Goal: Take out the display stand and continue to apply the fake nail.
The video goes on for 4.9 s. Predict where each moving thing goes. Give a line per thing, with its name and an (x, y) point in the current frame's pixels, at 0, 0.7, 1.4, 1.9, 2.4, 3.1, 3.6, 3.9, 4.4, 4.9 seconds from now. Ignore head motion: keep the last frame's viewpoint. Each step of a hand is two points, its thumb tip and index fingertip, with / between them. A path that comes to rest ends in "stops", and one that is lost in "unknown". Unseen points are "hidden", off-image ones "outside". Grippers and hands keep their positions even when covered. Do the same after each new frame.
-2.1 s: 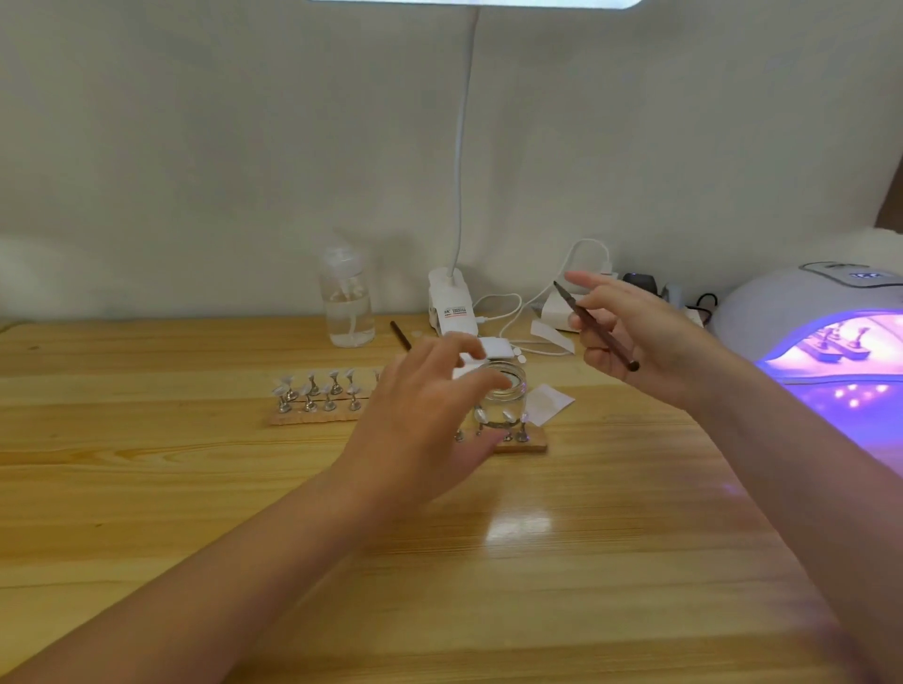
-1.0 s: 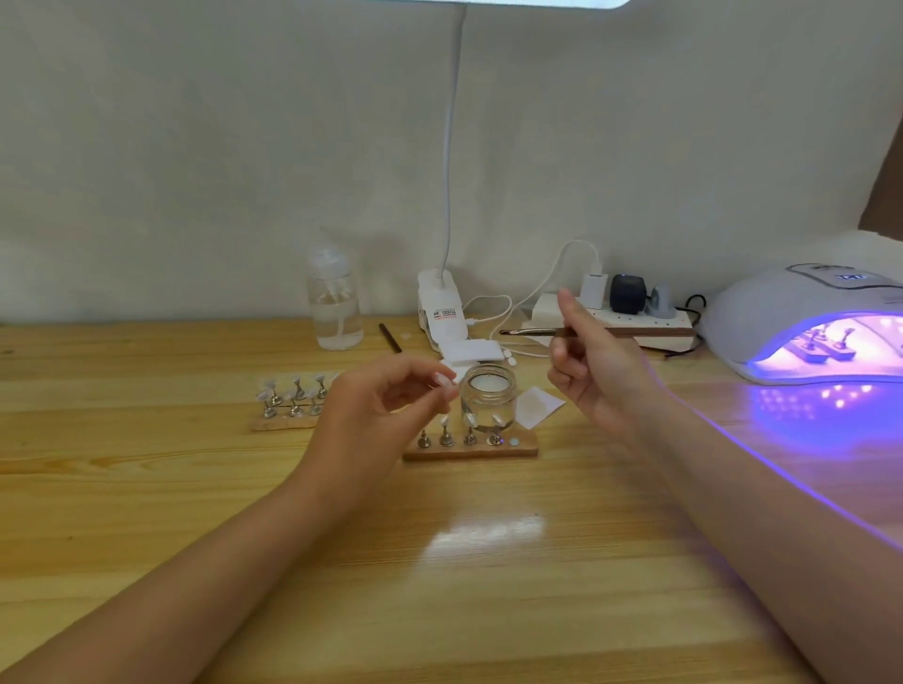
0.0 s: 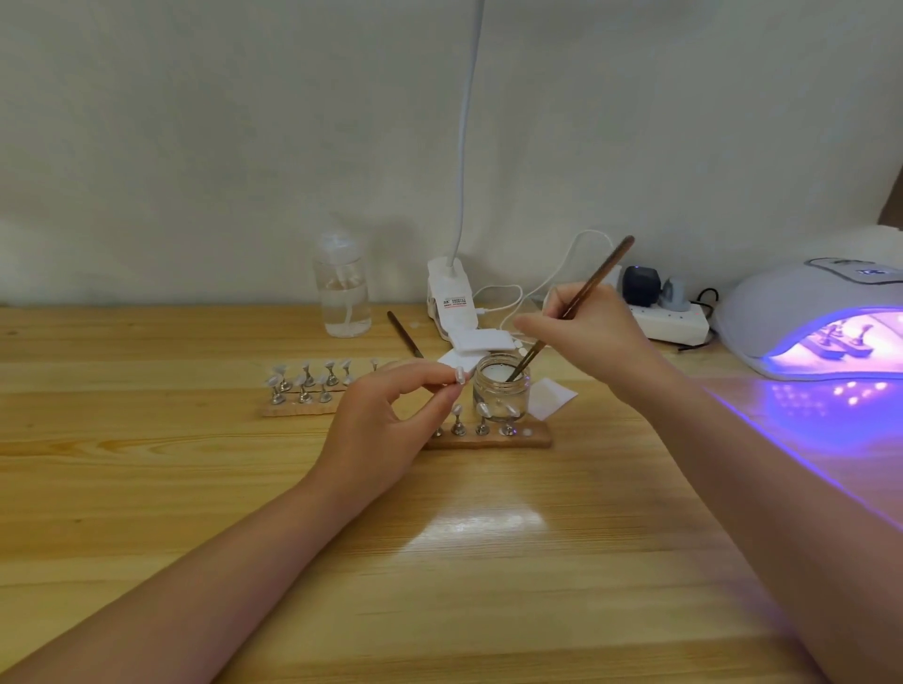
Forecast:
brown-handled nail brush: (571, 307) (615, 303) (609, 348) (585, 435) (581, 441) (593, 431) (581, 430) (606, 431) (592, 425) (586, 425)
right hand: (514, 317)/(546, 331) (562, 302)/(588, 317) (533, 296)/(532, 327) (532, 367)/(496, 393) (522, 376)/(493, 402) (539, 368)/(498, 399) (529, 368)/(489, 399) (557, 363)/(505, 407) (546, 360)/(500, 397) (541, 361)/(492, 396)

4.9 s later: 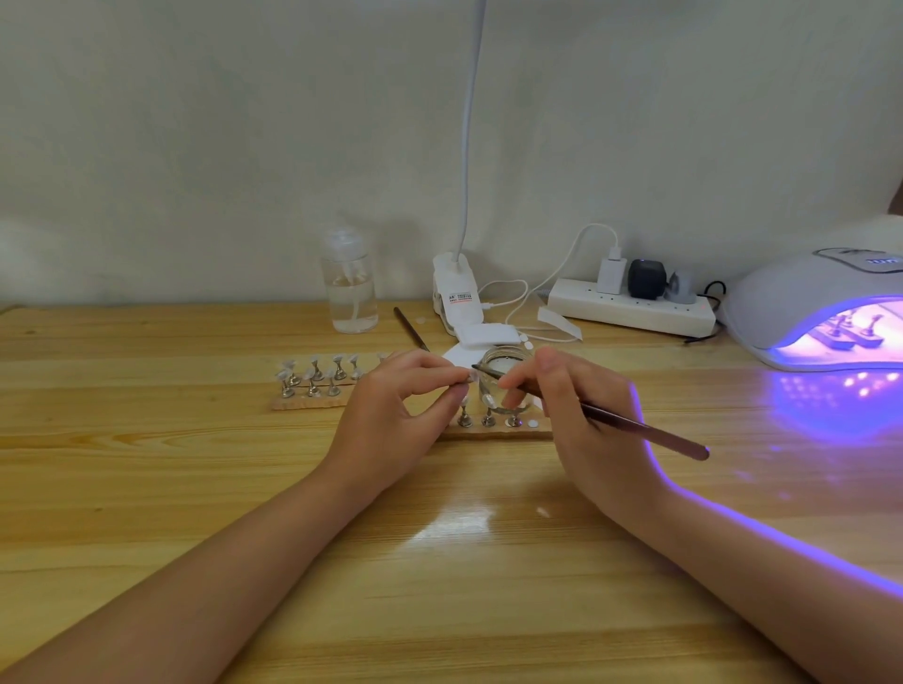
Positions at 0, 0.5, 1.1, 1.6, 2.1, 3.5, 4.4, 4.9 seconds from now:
brown-handled nail brush: (590, 412) (608, 413) (603, 428) (603, 425) (606, 421) (605, 420) (601, 415) (596, 418)
right hand: (545, 350)/(497, 385) (563, 351)/(512, 387) (550, 356)/(502, 403) (550, 356)/(502, 407) (554, 355)/(505, 409) (555, 352)/(505, 404) (546, 350)/(502, 402) (550, 355)/(500, 391)

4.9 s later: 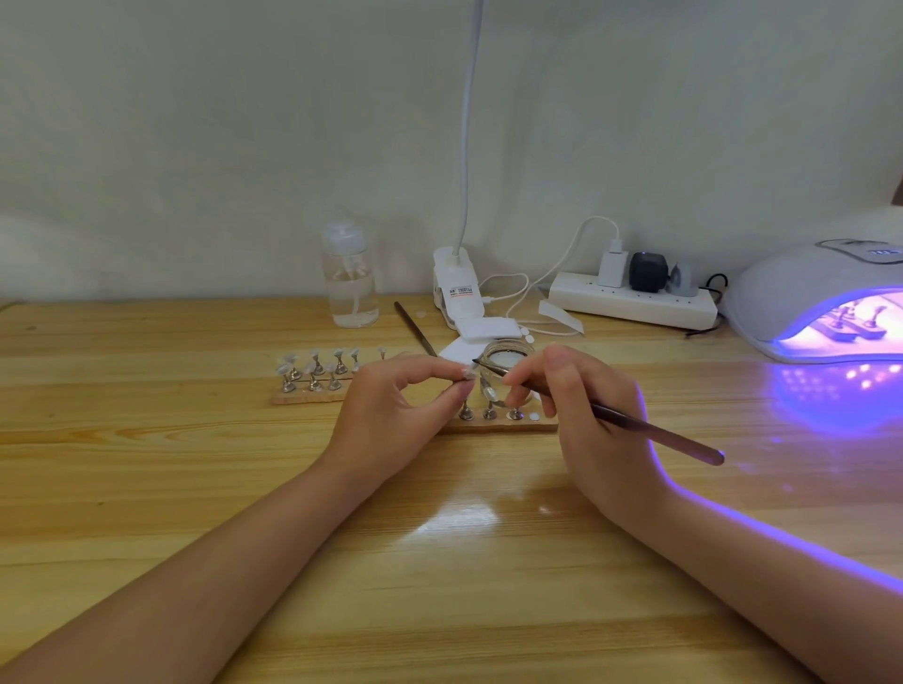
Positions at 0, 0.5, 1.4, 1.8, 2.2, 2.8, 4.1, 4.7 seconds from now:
right hand: (552, 347)/(502, 384) (549, 342)/(507, 395) (556, 347)/(507, 397) (547, 343)/(499, 393) (537, 346)/(498, 393) (546, 343)/(506, 392) (532, 342)/(497, 380) (559, 340)/(514, 381)

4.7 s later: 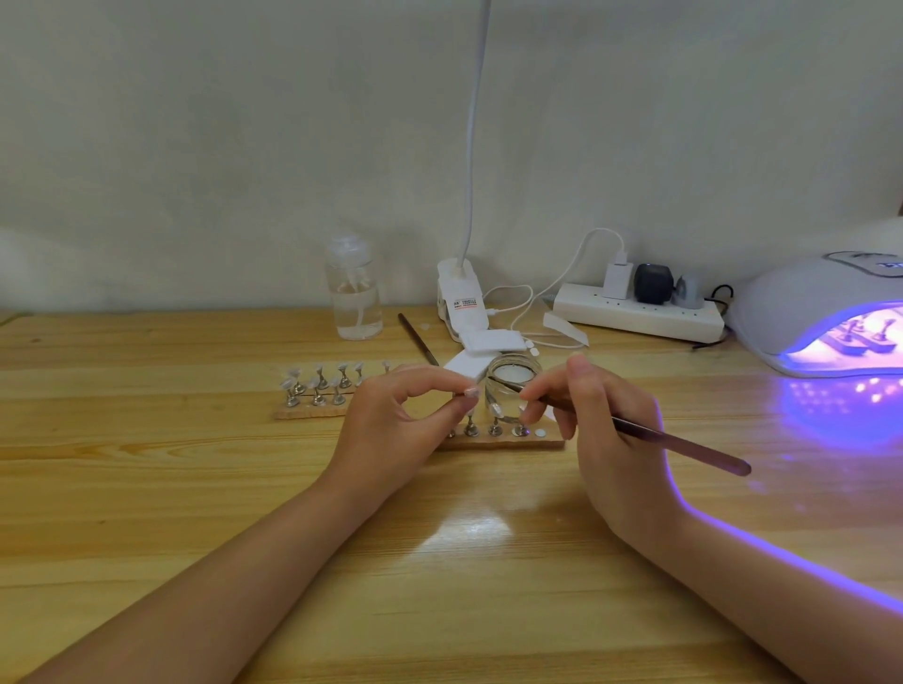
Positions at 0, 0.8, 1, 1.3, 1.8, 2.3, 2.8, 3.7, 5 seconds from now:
brown-handled nail brush: (618, 423) (606, 439) (610, 428) (616, 432) (613, 431) (609, 428) (603, 423) (600, 432) (628, 432)
right hand: (566, 359)/(521, 400) (548, 376)/(500, 425) (552, 365)/(508, 409) (558, 364)/(512, 420) (560, 369)/(507, 414) (544, 366)/(508, 413) (550, 365)/(506, 406) (535, 366)/(499, 410) (553, 352)/(519, 383)

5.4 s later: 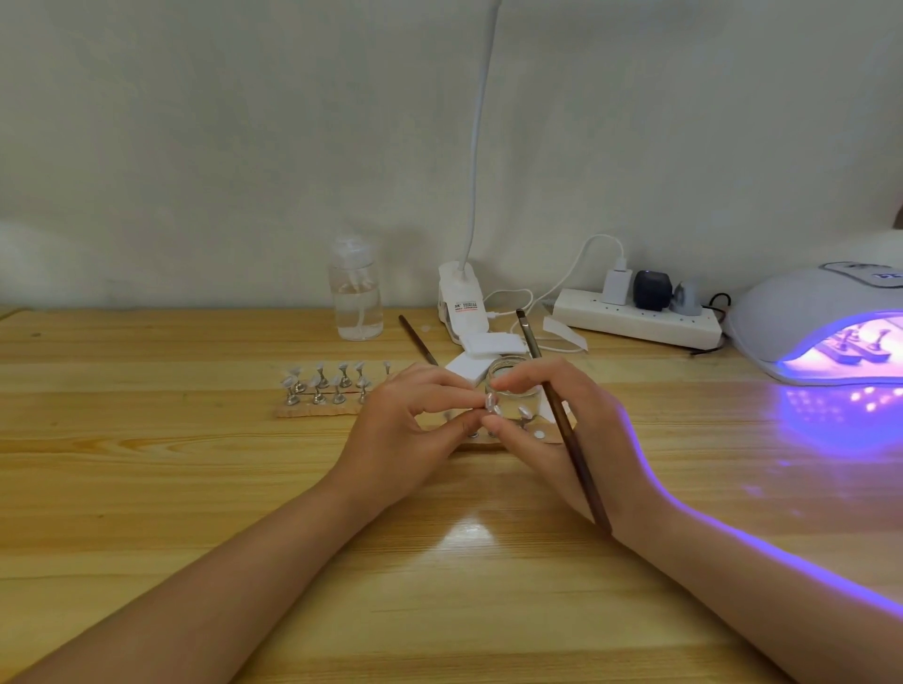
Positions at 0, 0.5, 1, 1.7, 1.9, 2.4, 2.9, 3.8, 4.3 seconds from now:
brown-handled nail brush: (564, 423) (567, 426) (611, 409) (605, 416) (604, 416) (625, 403) (624, 404) (633, 327) (545, 328)
small metal stand with fake nail: (488, 403) (494, 408) (545, 420) (541, 426) (535, 431) stops
small metal stand with fake nail: (520, 427) (520, 427) (520, 427) (520, 427) (520, 427) (515, 425) (519, 428) (483, 393) (481, 389)
left hand: (490, 416)/(501, 389) (504, 420)/(508, 397) (496, 441)/(481, 374) (485, 440)/(483, 392) (479, 442)/(481, 410) (533, 430)/(518, 419) (528, 429)/(526, 429) (484, 400)/(496, 390) (482, 397)/(493, 390)
right hand: (479, 421)/(498, 379) (488, 416)/(500, 387) (538, 408)/(546, 382) (536, 421)/(543, 393) (526, 426)/(544, 394) (562, 357)/(555, 363) (567, 355)/(554, 370) (575, 286)/(598, 334) (489, 317)/(527, 346)

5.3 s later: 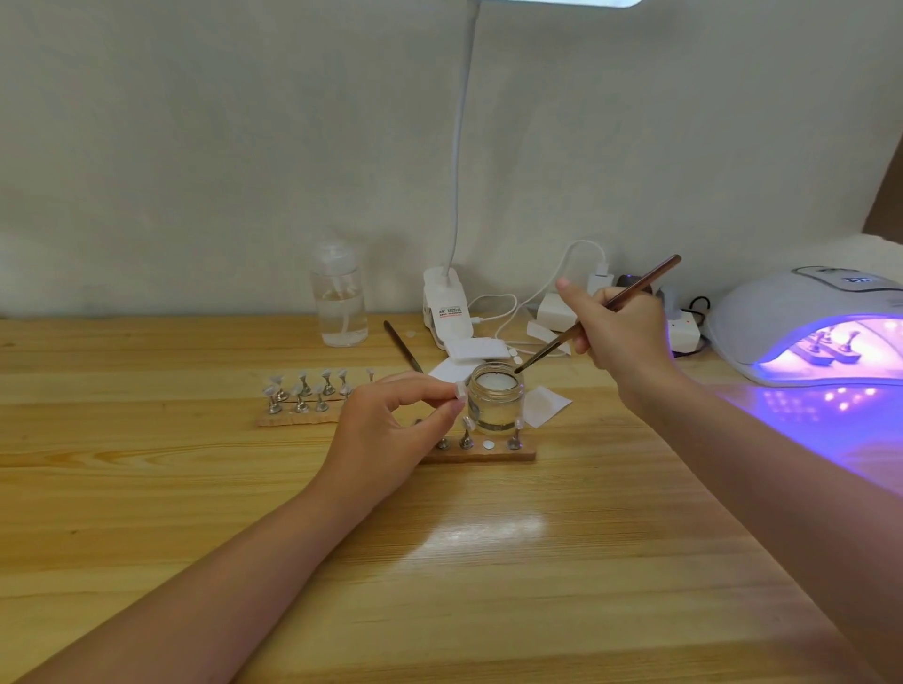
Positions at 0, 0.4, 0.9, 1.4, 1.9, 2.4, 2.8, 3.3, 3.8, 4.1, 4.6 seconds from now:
brown-handled nail brush: (598, 313) (621, 322) (594, 398) (579, 404) (577, 402) (575, 402) (584, 398) (582, 395) (606, 396) (592, 403) (596, 408)
right hand: (560, 275)/(576, 322) (591, 277)/(599, 327) (537, 340)/(504, 365) (528, 349)/(491, 379) (531, 339)/(489, 381) (530, 343)/(489, 382) (535, 332)/(496, 382) (541, 339)/(496, 380) (573, 335)/(512, 383) (555, 345)/(502, 380) (555, 340)/(501, 391)

